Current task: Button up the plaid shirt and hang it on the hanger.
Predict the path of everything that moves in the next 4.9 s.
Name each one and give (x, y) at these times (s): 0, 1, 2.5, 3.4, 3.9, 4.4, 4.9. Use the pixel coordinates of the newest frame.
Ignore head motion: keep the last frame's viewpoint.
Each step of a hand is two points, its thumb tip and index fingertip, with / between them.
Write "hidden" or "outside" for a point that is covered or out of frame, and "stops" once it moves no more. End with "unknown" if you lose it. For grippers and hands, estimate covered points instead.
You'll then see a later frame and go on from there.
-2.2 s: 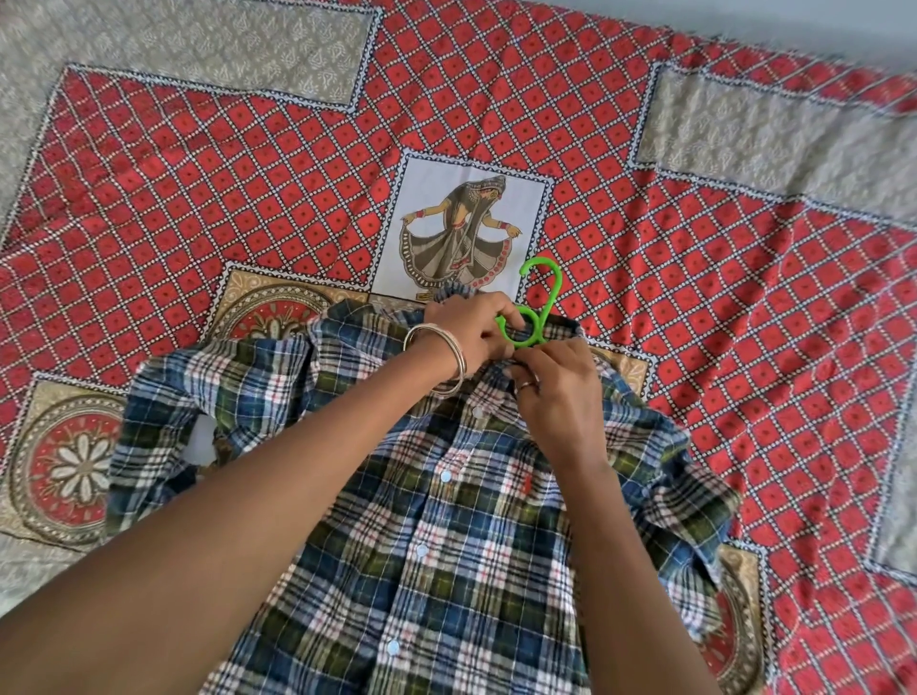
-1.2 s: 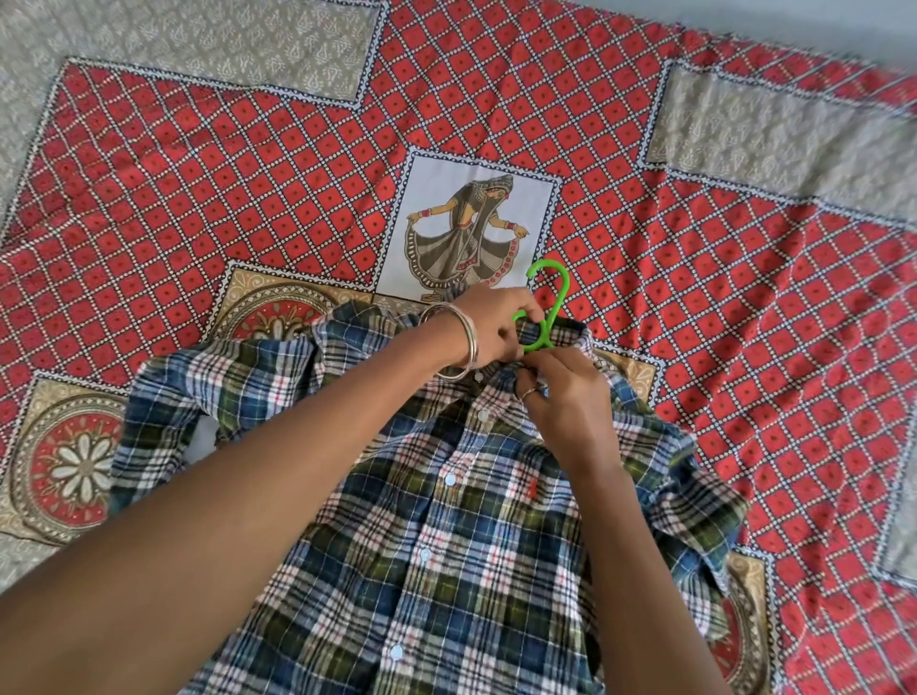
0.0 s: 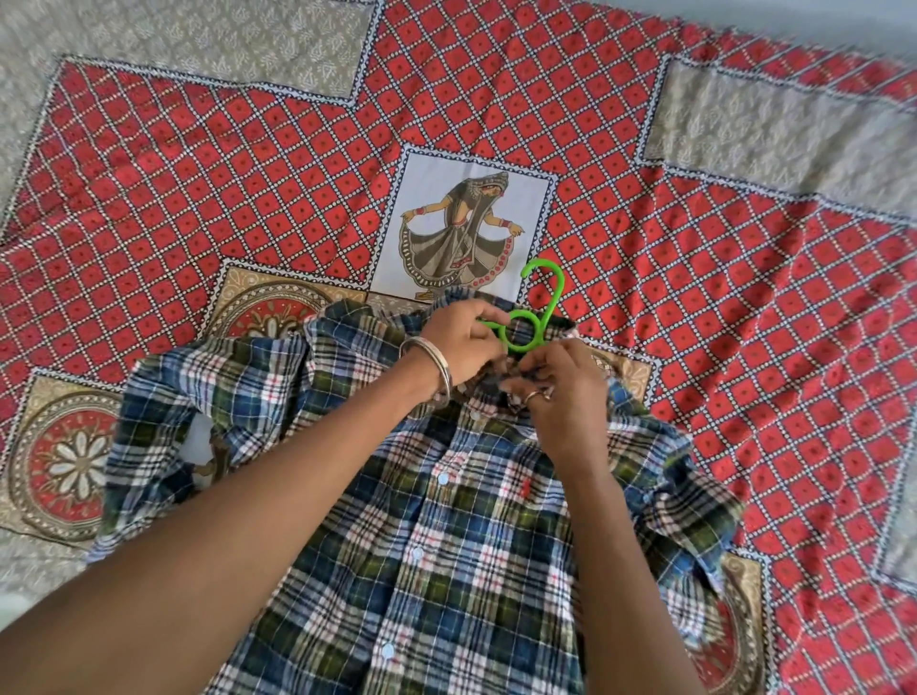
left hand: (508, 352)/(512, 320) (487, 366)/(505, 332) unknown
right hand: (510, 378)/(523, 366) (539, 351)/(535, 342) unknown

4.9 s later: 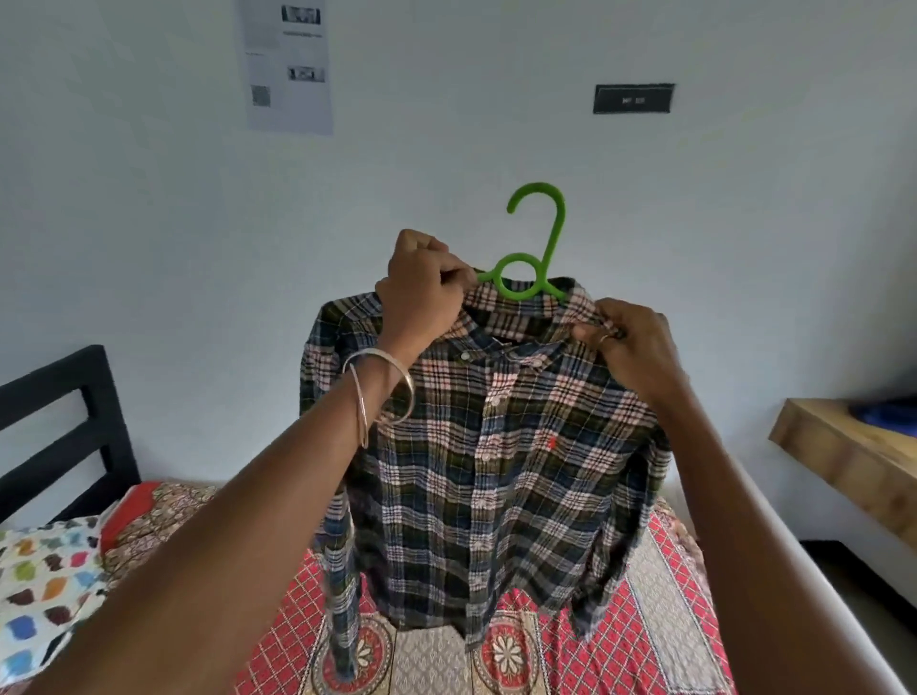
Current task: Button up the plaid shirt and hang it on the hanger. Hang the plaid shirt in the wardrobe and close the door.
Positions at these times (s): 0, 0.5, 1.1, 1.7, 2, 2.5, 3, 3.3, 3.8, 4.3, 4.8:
plaid shirt: (484, 466) outside hidden hidden hidden hidden hidden hidden hidden hidden hidden
green plastic hanger: (520, 275) outside hidden hidden hidden hidden hidden hidden hidden hidden hidden
left hand: (469, 272)/(469, 272) outside/(889, 188) unknown
right hand: (571, 323)/(578, 324) outside unknown

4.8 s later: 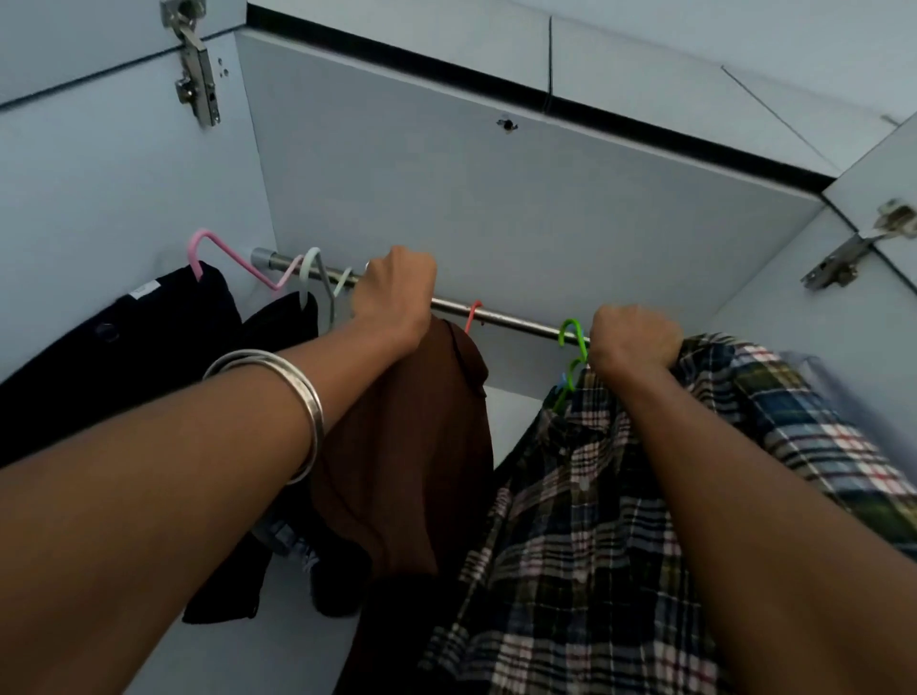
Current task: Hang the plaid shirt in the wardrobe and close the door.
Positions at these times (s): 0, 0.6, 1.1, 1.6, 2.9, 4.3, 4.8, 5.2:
plaid shirt: (587, 552) (545, 506) (553, 516) (577, 580) outside stops
green plastic hanger: (575, 365) (539, 338) (522, 340) (522, 321) hidden hidden hidden hidden
brown garment: (415, 516) (389, 501) (401, 523) (431, 555) outside stops
left hand: (390, 277)/(398, 278) (420, 297)/(411, 291) (459, 299)/(441, 301) (477, 322)/(454, 307) unknown
right hand: (619, 325)/(615, 322) (574, 312)/(571, 310) (545, 363)/(554, 349) (567, 365)/(553, 383) unknown

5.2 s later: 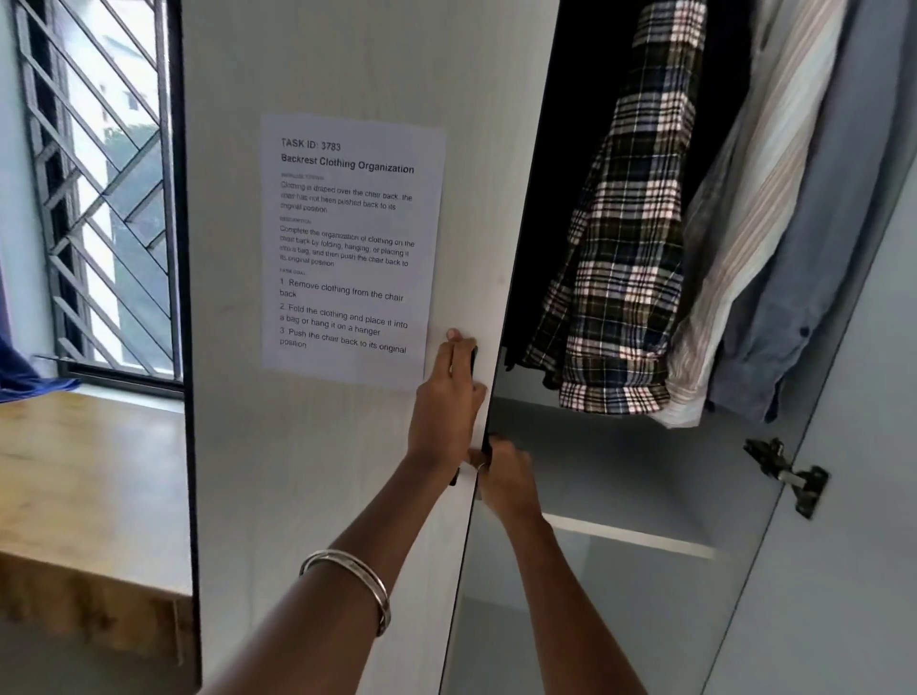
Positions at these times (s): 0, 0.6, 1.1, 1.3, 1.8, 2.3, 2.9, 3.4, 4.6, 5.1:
wardrobe door with paper notice: (351, 358) (317, 369) (417, 449) (417, 449) (417, 449) (417, 449) (417, 449) (417, 449) (351, 386) (350, 393)
wardrobe door with lock: (853, 530) (853, 530) (853, 530) outside outside (888, 501) (721, 396) (692, 370) (680, 401) (677, 408)
left hand: (477, 384)/(469, 344) (481, 396)/(465, 328) (860, 488)/(873, 490) outside unknown
right hand: (471, 455)/(477, 445) (483, 479)/(490, 480) outside unknown

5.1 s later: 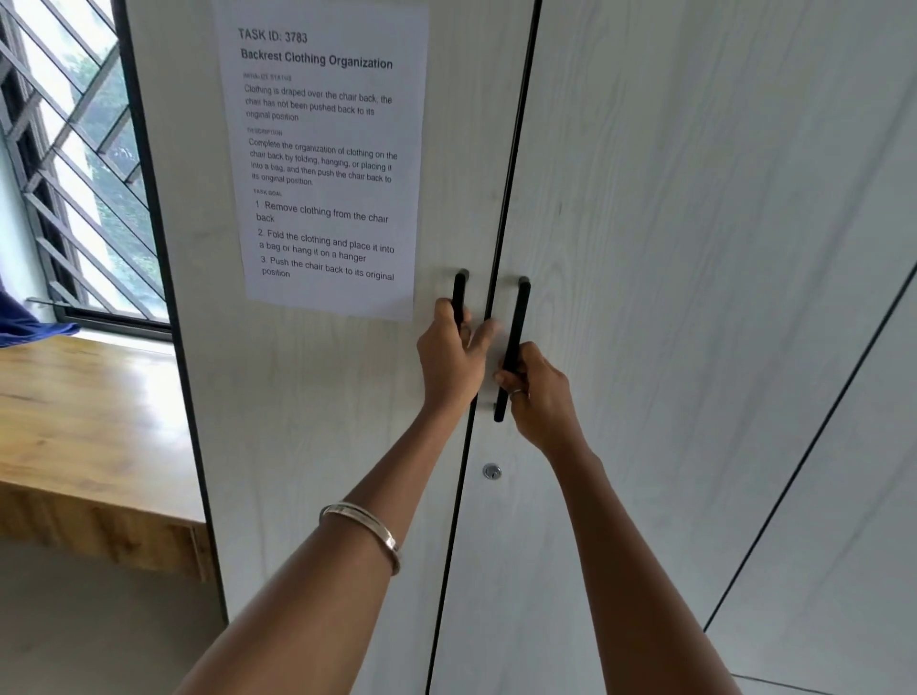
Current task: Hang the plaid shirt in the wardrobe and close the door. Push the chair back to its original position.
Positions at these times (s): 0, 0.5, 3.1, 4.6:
left hand: (492, 320)/(468, 325) (463, 340)/(461, 348) outside outside
right hand: (505, 368)/(510, 373) (501, 361)/(513, 374) outside outside

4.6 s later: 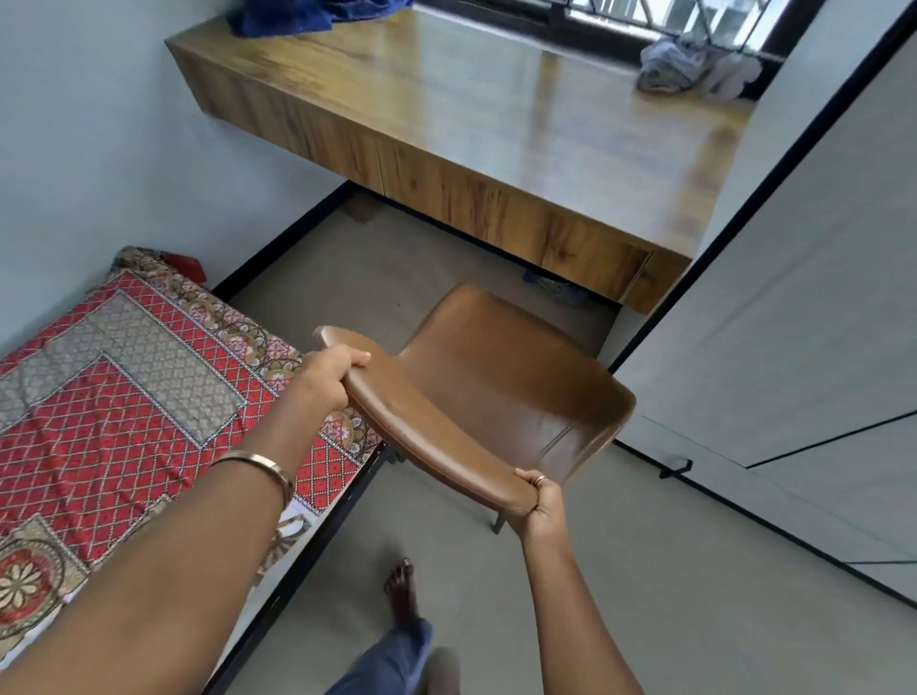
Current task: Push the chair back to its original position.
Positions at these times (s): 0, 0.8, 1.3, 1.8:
brown chair: (480, 408) (467, 299) (518, 239) (525, 247)
left hand: (376, 365)/(358, 368) (381, 246)/(366, 244) (457, 203)/(445, 196) (472, 208)/(461, 205)
right hand: (514, 479)/(513, 473) (521, 346)/(513, 347) unknown

